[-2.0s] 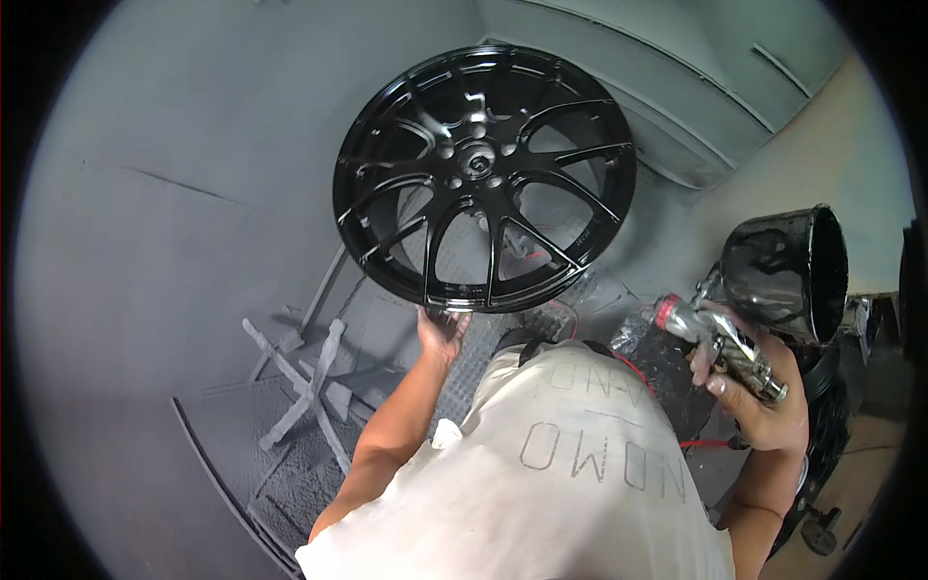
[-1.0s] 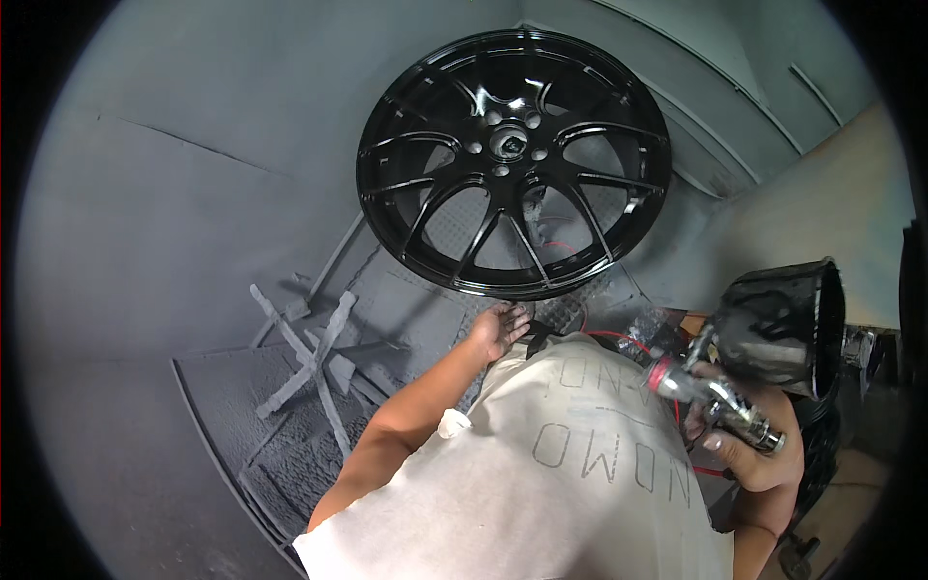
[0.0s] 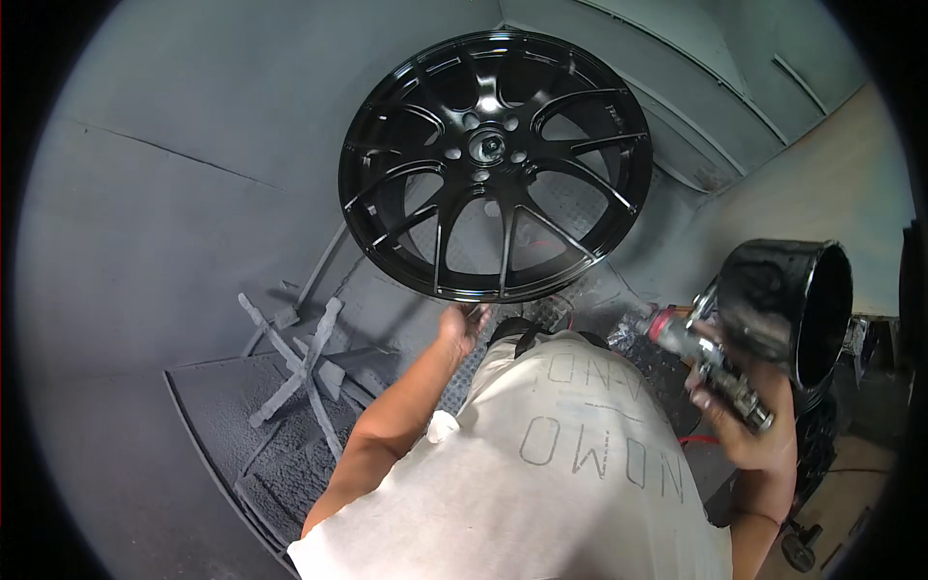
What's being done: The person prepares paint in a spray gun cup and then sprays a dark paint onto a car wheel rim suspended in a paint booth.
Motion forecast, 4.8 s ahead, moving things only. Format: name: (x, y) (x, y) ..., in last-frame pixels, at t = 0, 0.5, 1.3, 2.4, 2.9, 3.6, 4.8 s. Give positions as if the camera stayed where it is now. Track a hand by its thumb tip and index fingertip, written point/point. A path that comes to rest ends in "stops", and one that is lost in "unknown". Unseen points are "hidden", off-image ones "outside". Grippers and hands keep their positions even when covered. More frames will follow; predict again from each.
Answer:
paint spray gun with cup: (740, 345) (723, 374) (713, 372) (745, 321) (731, 334) (728, 336) (774, 201)
left hand: (462, 296)/(476, 293) (444, 285)/(458, 281) (462, 290)/(473, 284) (486, 312)/(493, 305) (482, 303)/(490, 298) (486, 306)/(489, 301) (468, 298)/(476, 291)
right hand: (703, 404)/(708, 338) (697, 444)/(697, 376) (687, 438)/(686, 362) (700, 384)/(707, 315) (697, 394)/(696, 321) (694, 399)/(697, 326) (742, 258)/(745, 201)

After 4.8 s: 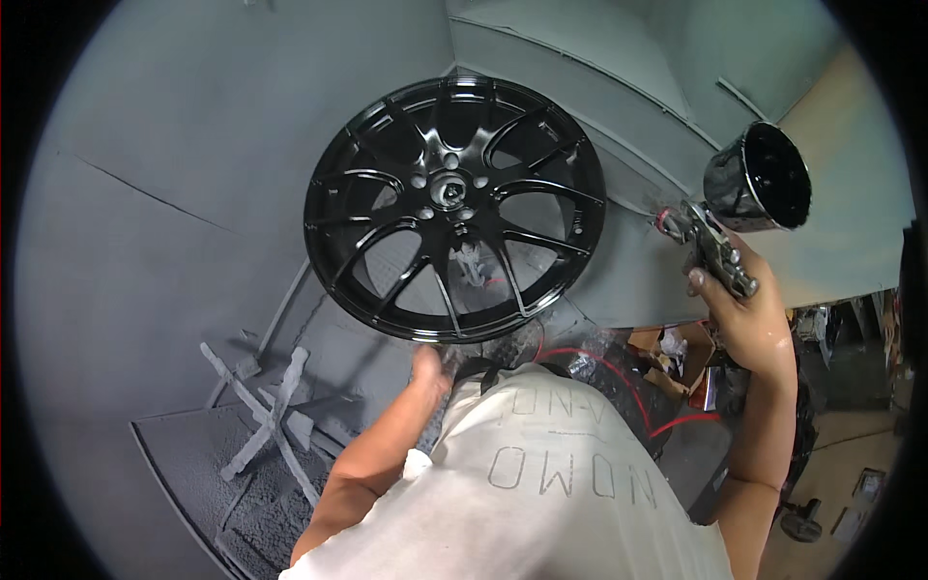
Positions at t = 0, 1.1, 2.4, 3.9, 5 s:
paint spray gun with cup: (725, 220) (638, 93) (687, 201) (682, 237) (648, 80)
left hand: (433, 341)/(441, 334) (414, 333)/(420, 327) (437, 347)/(445, 340) (447, 349)/(449, 341) (423, 349)/(422, 339)
right hand: (700, 275)/(698, 224) (608, 141)/(599, 122) (683, 272)/(674, 240) (666, 306)/(667, 271) (629, 134)/(622, 118)

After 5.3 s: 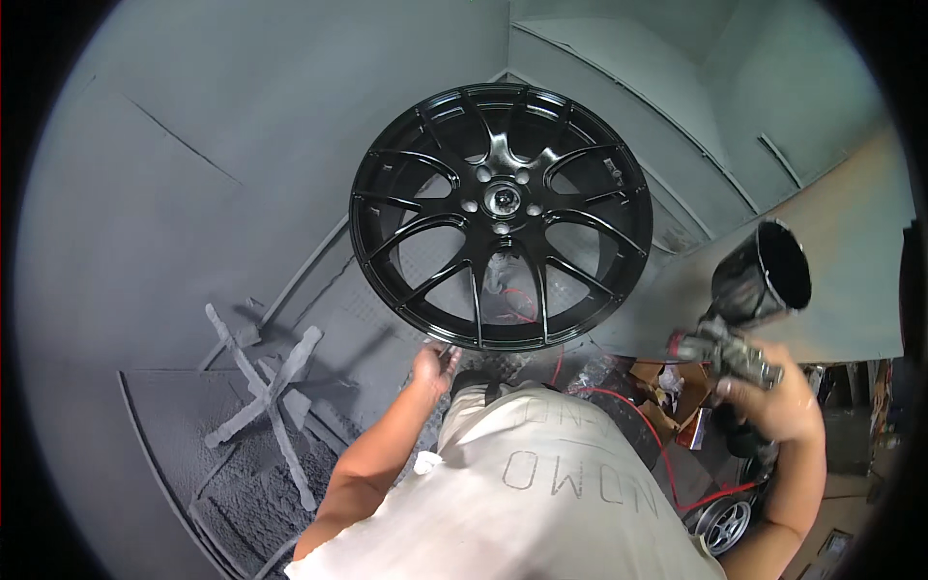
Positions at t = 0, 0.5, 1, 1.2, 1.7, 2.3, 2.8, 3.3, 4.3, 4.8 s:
black wheel rim: (503, 209) (508, 207) (505, 209) (503, 209) (507, 208) (509, 209) (508, 208) (506, 209) (519, 220) (513, 212)
paint spray gun with cup: (737, 322) (771, 269) (682, 180) (666, 193) (678, 156) (738, 214) (775, 279) (774, 355) (747, 423) (701, 403)
left hand: (443, 348)/(443, 340) (484, 359)/(488, 352) (422, 324)/(427, 318) (445, 340)/(447, 332) (493, 360)/(501, 354) (427, 318)/(435, 311) (494, 357)/(497, 351) (413, 305)/(421, 306) (540, 372)/(545, 364) (496, 355)/(492, 343)
right hand: (723, 390)/(719, 352) (744, 343)/(739, 272) (665, 258)/(649, 220) (661, 263)/(644, 234) (659, 226)/(642, 192) (721, 276)/(713, 243) (741, 334)/(743, 309) (736, 399)/(743, 358) (724, 460)/(723, 419) (679, 448)/(670, 413)

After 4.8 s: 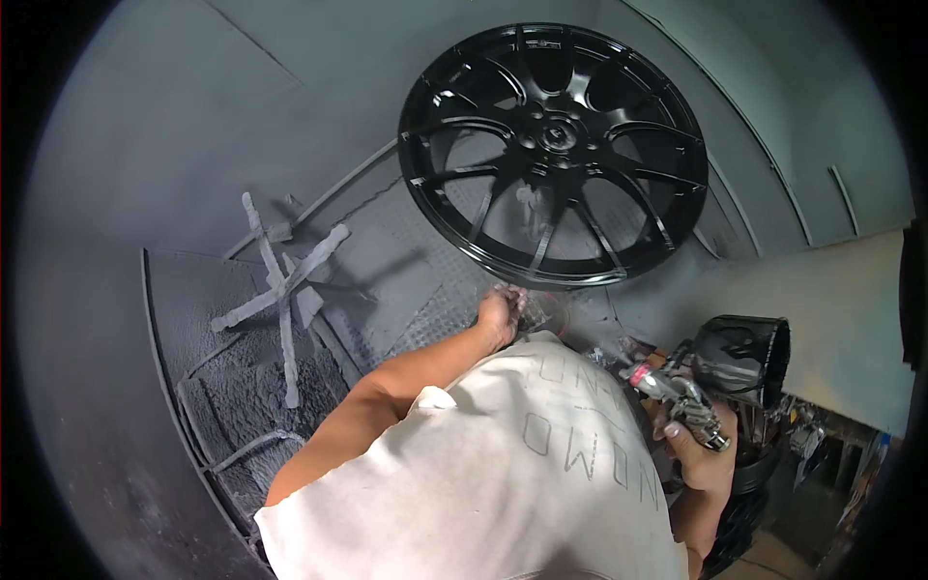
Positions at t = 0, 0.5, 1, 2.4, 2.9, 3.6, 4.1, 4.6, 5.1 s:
paint spray gun with cup: (703, 384) (617, 167) (759, 267) (592, 404) (460, 509) (271, 528) (261, 528) (271, 545) (271, 545)
left hand: (511, 294)/(511, 281) (488, 274)/(494, 265) (479, 282)/(486, 287) (481, 493)/(472, 489) (514, 577)/(511, 576) (567, 536)/(570, 530) (533, 553)/(541, 545) (550, 552)/(556, 547) (506, 552)/(503, 540)
right hand: (667, 428)/(668, 387) (597, 242)/(604, 198) (717, 283)/(720, 280) (590, 419)/(582, 394) (487, 493)/(490, 480) (262, 519)/(266, 505) (240, 515)/(245, 502) (314, 538)/(301, 524) (486, 522)/(478, 502)

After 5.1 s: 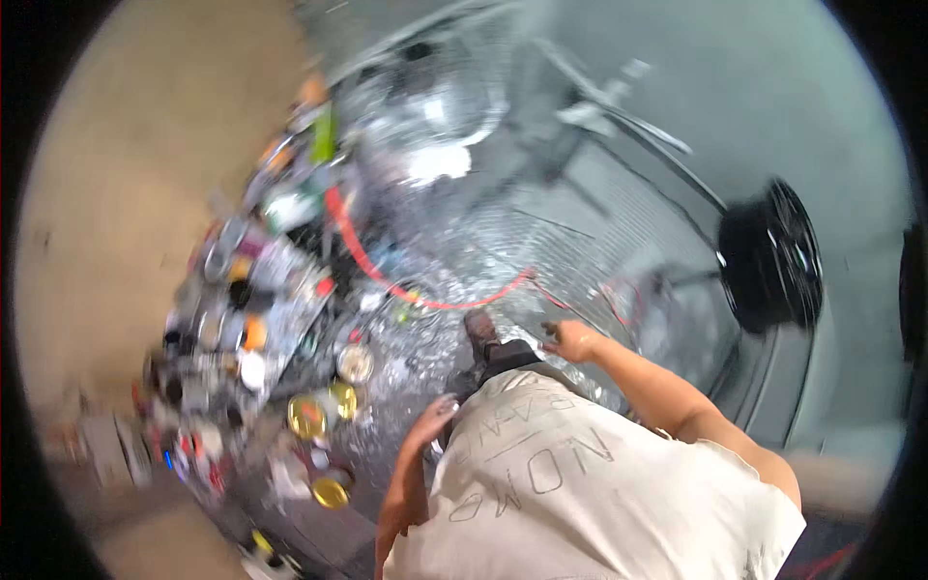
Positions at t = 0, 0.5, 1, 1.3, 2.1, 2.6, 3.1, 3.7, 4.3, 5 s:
black wheel rim: (768, 258) (768, 258) (768, 258) (768, 258) (767, 270) (767, 271) (767, 271) (776, 262) (728, 332) (489, 464)
left hand: (456, 407)/(455, 397) (528, 387)/(527, 386) (599, 340)/(584, 344) (680, 232)/(668, 239) (793, 188)/(780, 192) (798, 196)/(784, 197) (802, 200)/(785, 199) (837, 212)/(819, 203) (818, 300)/(800, 291) (583, 525)/(573, 511)
right hand: (544, 350)/(548, 332) (594, 402)/(599, 398) (752, 349)/(746, 346) (801, 346)/(792, 339) (804, 353)/(798, 345) (807, 350)/(800, 344) (811, 351)/(800, 344) (789, 342)/(774, 336) (698, 419)/(687, 405) (401, 493)/(409, 483)

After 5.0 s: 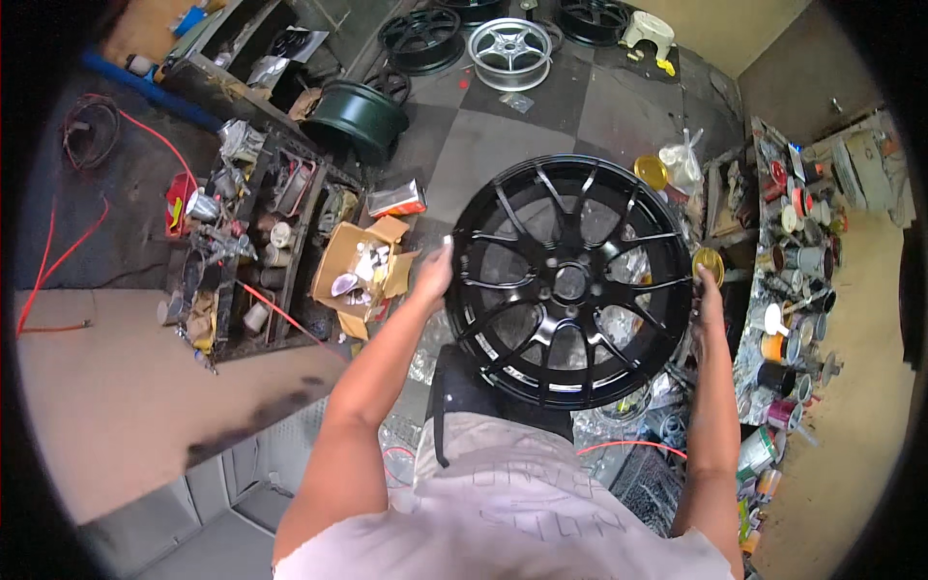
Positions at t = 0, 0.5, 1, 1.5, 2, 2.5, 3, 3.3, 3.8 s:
black wheel rim: (570, 283) (573, 201) (491, 150) (471, 158) (474, 136) stops
left hand: (447, 240)/(462, 254) (491, 121)/(487, 139) (442, 76)/(435, 88) (430, 84)/(424, 96) (487, 154)/(483, 146) (465, 129)/(463, 130) (412, 133)/(405, 137) (527, 109)/(516, 112) (538, 63)/(533, 63)
right hand: (700, 267)/(685, 273) (677, 191)/(667, 202) (576, 155)/(560, 164) (590, 212)/(580, 224) (577, 314)/(572, 321) (615, 263)/(614, 275) (669, 176)/(664, 182) (707, 187)/(707, 191) (701, 122)/(700, 132)

